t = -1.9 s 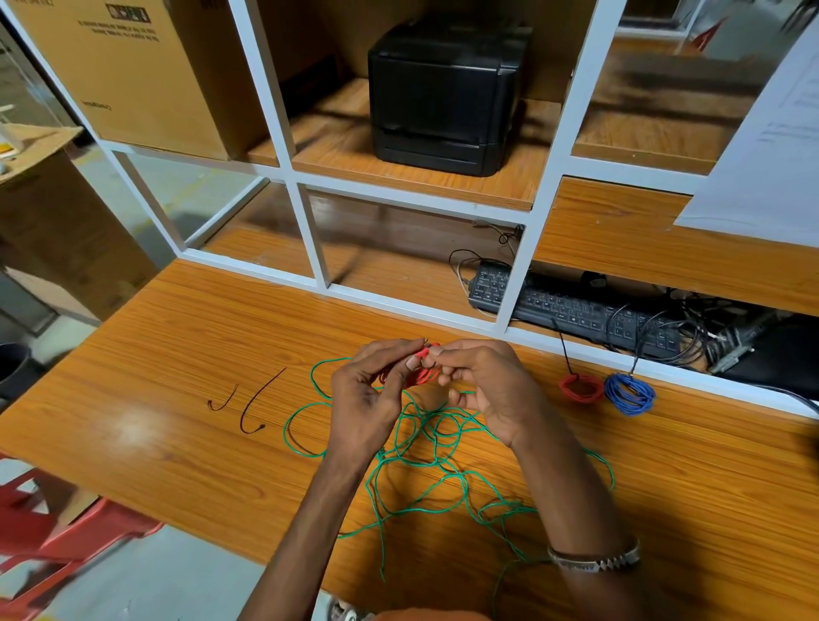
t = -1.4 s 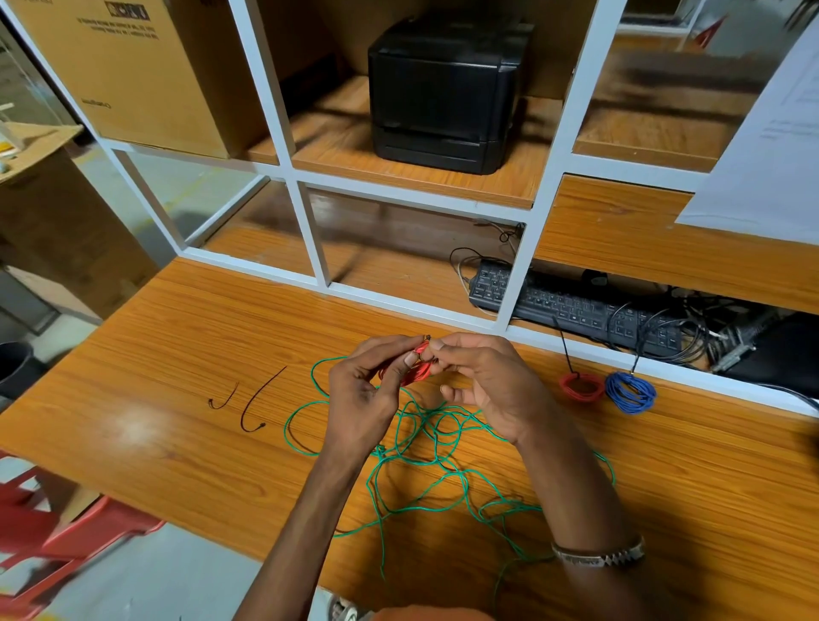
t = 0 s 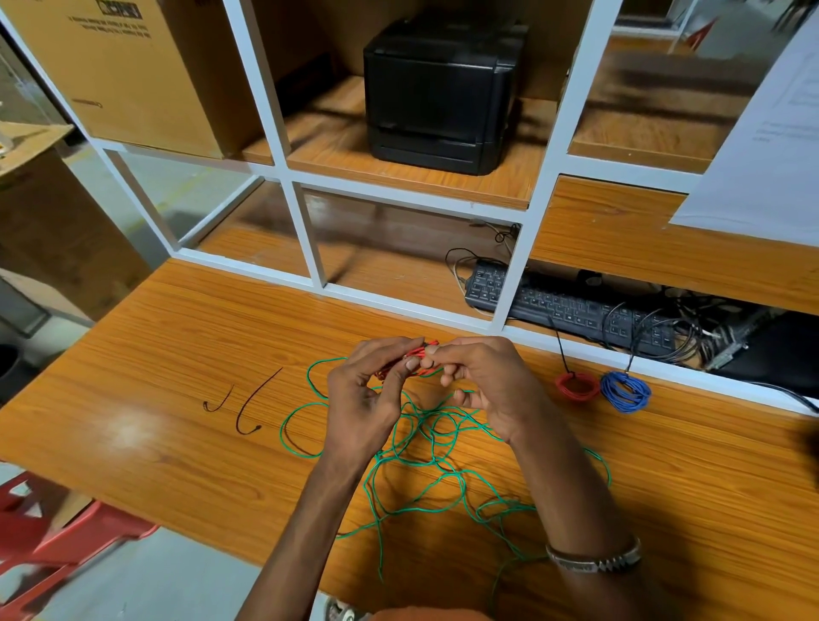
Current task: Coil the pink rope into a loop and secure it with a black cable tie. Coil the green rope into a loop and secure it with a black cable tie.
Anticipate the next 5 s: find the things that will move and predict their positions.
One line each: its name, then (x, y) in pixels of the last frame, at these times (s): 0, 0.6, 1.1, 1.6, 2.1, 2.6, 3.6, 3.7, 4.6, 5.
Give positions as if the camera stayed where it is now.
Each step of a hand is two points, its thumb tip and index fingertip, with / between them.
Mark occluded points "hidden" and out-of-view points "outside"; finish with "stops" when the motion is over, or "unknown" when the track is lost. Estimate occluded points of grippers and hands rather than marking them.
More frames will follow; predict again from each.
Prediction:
pink rope coil: (417, 357) (417, 377) (426, 384) (419, 382) (419, 393) (423, 419) (630, 434) (627, 424) (643, 418) (643, 418)
black cable tie: (424, 346) (416, 350) (422, 359) (424, 342) (431, 349) (415, 372) (613, 406) (611, 396) hidden hidden
green rope: (430, 462) (430, 462) (430, 462) (430, 462) (430, 462) (430, 462) (430, 462) (430, 462) (443, 454) (456, 447)
left hand: (412, 360)/(418, 340) (404, 365)/(410, 353) (412, 364)/(416, 355) (407, 354)/(415, 347) (413, 364)/(418, 356) (409, 396)/(416, 392) (572, 467)/(568, 457) (570, 464)/(568, 456) (486, 503)/(494, 494) (532, 450)/(531, 446)
right hand: (426, 353)/(425, 363) (418, 351)/(442, 358) (428, 350)/(429, 345) (432, 326)/(432, 324) (439, 329)/(440, 328) (467, 368)/(467, 366) (611, 435)/(629, 435) (610, 424)/(627, 426) (581, 465)/(574, 468) (572, 428)/(565, 420)

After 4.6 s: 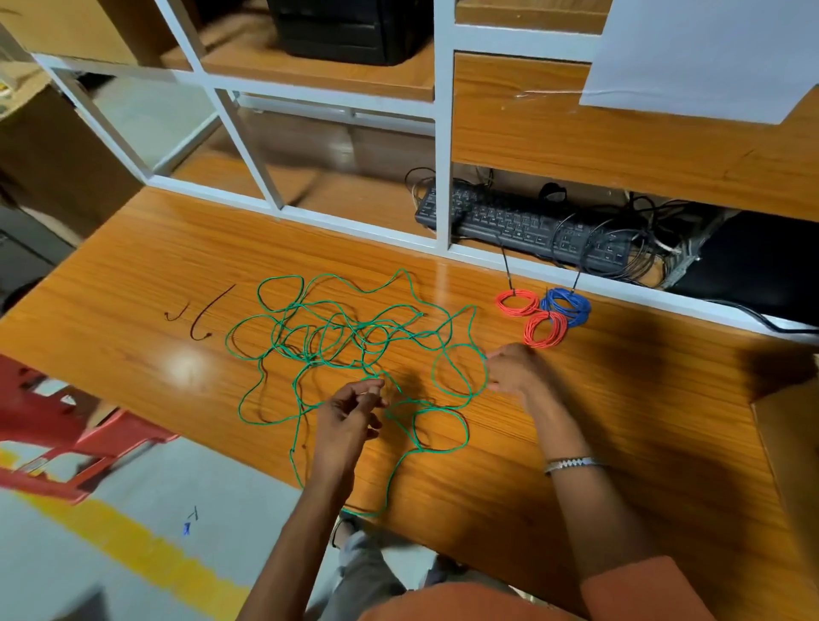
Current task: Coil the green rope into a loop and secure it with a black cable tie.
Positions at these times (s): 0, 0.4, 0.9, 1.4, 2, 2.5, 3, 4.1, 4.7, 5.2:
green rope: (365, 359) (360, 346) (357, 347) (355, 342) (360, 336) (359, 340) (336, 346) (332, 331) (331, 321) (318, 326)
left hand: (375, 392)/(384, 385) (404, 340)/(409, 338) (442, 307)/(445, 298) (424, 292)/(437, 280) (439, 272)/(446, 280) (472, 305)/(490, 284) (450, 257)/(433, 245) (395, 214)/(379, 217) (363, 178)/(378, 210) (437, 233)/(429, 265)
right hand: (496, 372)/(486, 373) (455, 324)/(451, 317) (456, 311)/(430, 299) (446, 262)/(427, 299) (538, 184)/(516, 165) (501, 267)/(489, 282) (450, 272)/(434, 304) (409, 238)/(394, 220) (381, 179)/(379, 232) (495, 188)/(496, 168)

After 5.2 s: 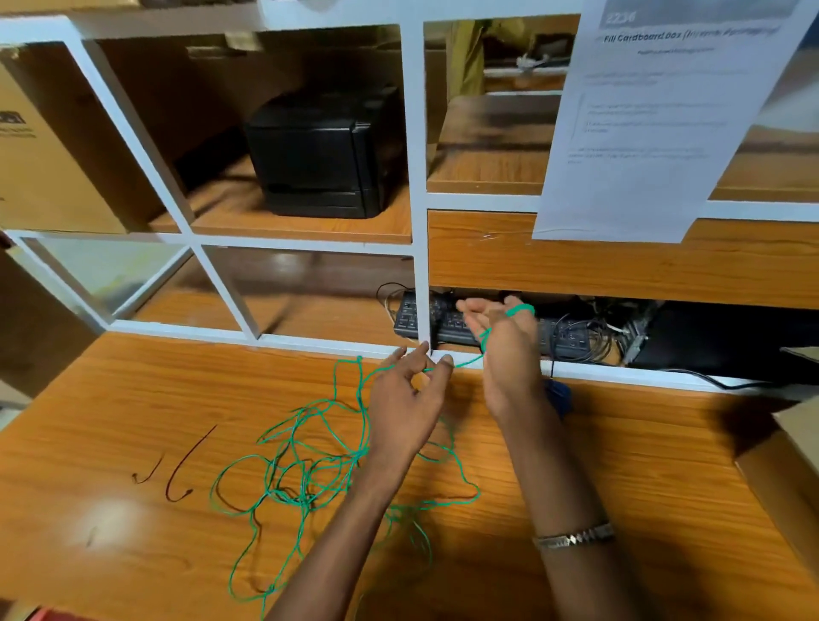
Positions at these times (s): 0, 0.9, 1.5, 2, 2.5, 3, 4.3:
green rope: (335, 467) (394, 490) (356, 484) (355, 489) (370, 479) (374, 468) (508, 413)
left hand: (447, 362)/(440, 389) (410, 336)/(431, 352) (439, 413)/(446, 390) (427, 357)/(437, 333) (431, 369)/(432, 372) (486, 406)/(478, 414) (471, 374)/(454, 390)
right hand: (487, 315)/(485, 299) (439, 408)/(425, 455) (525, 329)/(511, 316) (444, 408)/(434, 446) (560, 301)/(553, 313) (505, 379)/(499, 383) (477, 409)/(472, 403)

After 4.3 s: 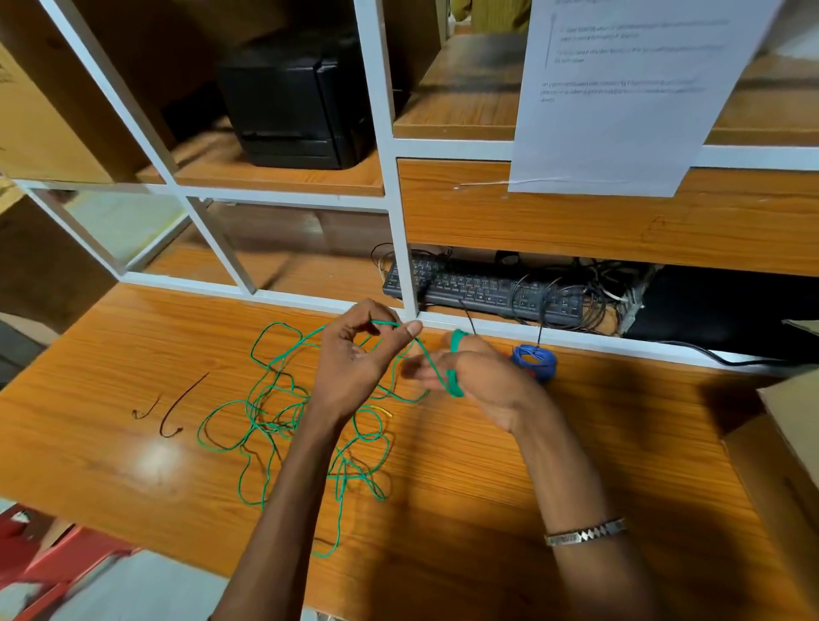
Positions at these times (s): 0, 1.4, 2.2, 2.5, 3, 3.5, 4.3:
green rope: (453, 369) (419, 384) (461, 335) (529, 303) (452, 380) (501, 310) (441, 390)
left hand: (414, 327)/(392, 342) (407, 332)/(378, 358) (413, 327)/(415, 363) (425, 338)/(426, 364) (419, 311)/(411, 333) (415, 332)/(391, 361) (401, 312)/(405, 331)
right hand: (427, 365)/(424, 359) (400, 349)/(377, 394) (474, 297)/(471, 328) (559, 269)/(526, 248) (435, 316)/(411, 406) (533, 276)/(513, 271) (421, 329)/(402, 435)

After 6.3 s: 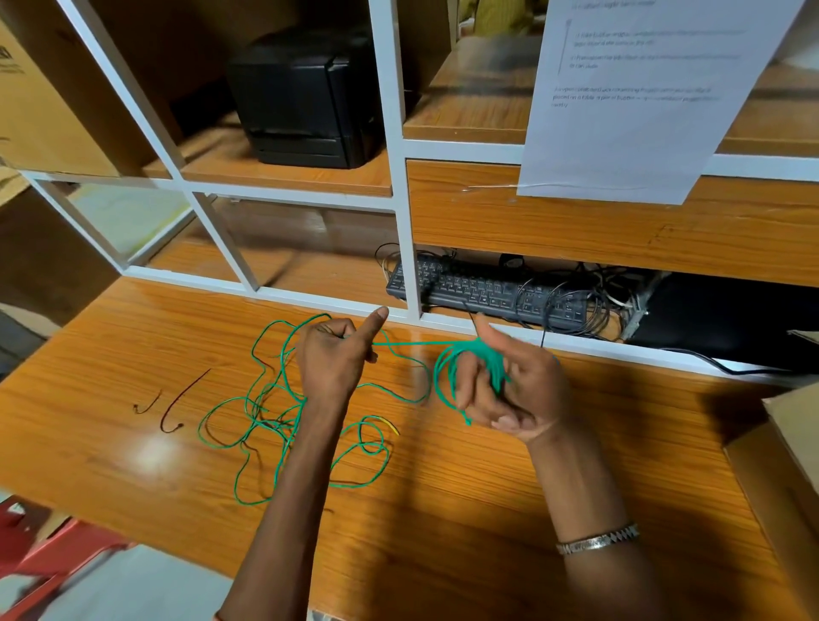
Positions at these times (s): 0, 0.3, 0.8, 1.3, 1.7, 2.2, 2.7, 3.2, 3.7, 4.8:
green rope: (467, 369) (538, 305) (451, 395) (485, 315) (514, 313) (452, 384) (473, 384) (527, 284) (446, 378) (510, 329)
left hand: (386, 309)/(365, 358) (359, 320)/(355, 369) (353, 271)/(355, 317) (422, 320)/(416, 348) (461, 348)/(438, 375) (441, 353)/(381, 366) (409, 301)/(405, 342) (447, 336)/(441, 358) (413, 319)/(427, 322) (439, 348)/(437, 380)
right hand: (465, 326)/(444, 404) (567, 282)/(525, 260) (420, 345)/(419, 403) (509, 276)/(471, 273) (487, 304)/(503, 281) (425, 320)/(424, 418) (467, 345)/(457, 424) (559, 242)/(511, 238) (432, 314)/(416, 385) (498, 303)/(491, 296)

